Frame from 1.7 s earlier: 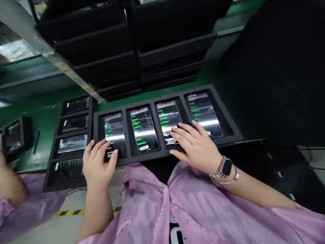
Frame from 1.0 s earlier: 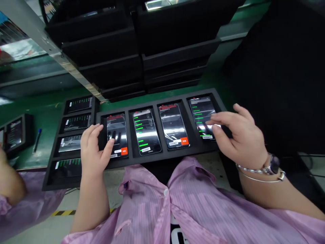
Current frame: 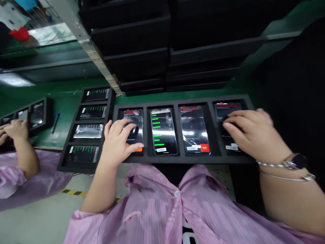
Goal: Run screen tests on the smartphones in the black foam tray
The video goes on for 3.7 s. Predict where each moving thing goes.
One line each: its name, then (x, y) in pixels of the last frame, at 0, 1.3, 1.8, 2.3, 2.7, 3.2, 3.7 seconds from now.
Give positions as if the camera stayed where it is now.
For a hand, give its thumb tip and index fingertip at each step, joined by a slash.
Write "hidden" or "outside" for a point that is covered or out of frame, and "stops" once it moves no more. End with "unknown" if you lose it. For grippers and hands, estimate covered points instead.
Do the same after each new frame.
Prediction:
right hand: (227, 126)/(227, 125) (186, 130)/(190, 132) (193, 125)/(195, 127) (194, 167)/(195, 154) (185, 164)/(191, 147) (213, 165)/(222, 142) (181, 166)/(181, 153)

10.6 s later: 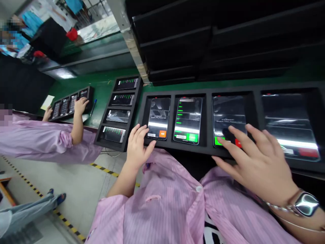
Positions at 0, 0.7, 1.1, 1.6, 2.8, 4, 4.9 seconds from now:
left hand: (153, 140)/(149, 129) (153, 137)/(149, 126) (154, 138)/(148, 127) (153, 137)/(149, 130) (153, 137)/(150, 126) (163, 125)/(148, 107) (153, 122)/(149, 113)
right hand: (213, 155)/(222, 141) (262, 162)/(297, 134) (248, 150)/(278, 131) (254, 149)/(279, 131) (252, 150)/(280, 131) (218, 143)/(227, 117) (237, 150)/(245, 133)

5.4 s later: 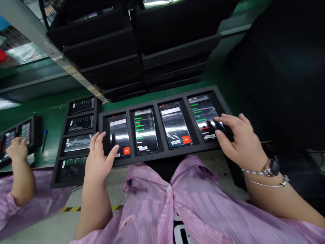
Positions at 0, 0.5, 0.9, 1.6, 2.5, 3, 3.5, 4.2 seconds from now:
left hand: (116, 145)/(105, 132) (118, 103)/(119, 106) (146, 92)/(145, 93) (108, 146)/(99, 131) (119, 154)/(112, 143) (92, 167)/(76, 148) (120, 168)/(112, 153) (119, 162)/(103, 146)
right hand: (216, 132)/(214, 119) (190, 70)/(192, 77) (161, 84)/(168, 92) (224, 124)/(213, 117) unknown

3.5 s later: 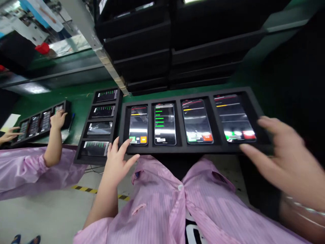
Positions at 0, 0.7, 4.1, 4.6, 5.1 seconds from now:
left hand: (136, 153)/(130, 138) (136, 147)/(123, 130) (141, 96)/(136, 65) (145, 115)/(139, 98) (140, 117)/(136, 105)

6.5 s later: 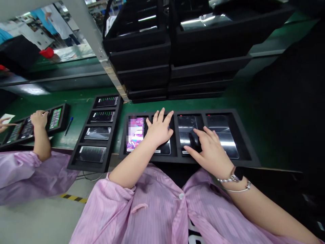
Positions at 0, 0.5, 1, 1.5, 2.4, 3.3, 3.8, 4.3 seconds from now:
left hand: (169, 129)/(171, 111) (154, 151)/(151, 137) (157, 155)/(155, 143) (156, 134)/(146, 114) (156, 133)/(147, 116) (162, 146)/(155, 131) (147, 140)/(136, 124) (139, 144)/(132, 130)
right hand: (186, 146)/(193, 129) (203, 156)/(204, 142) (199, 157)/(199, 145) (198, 138)/(202, 121) (203, 131)/(207, 119) (185, 150)/(187, 135) (195, 150)/(198, 132) (214, 150)/(224, 130)

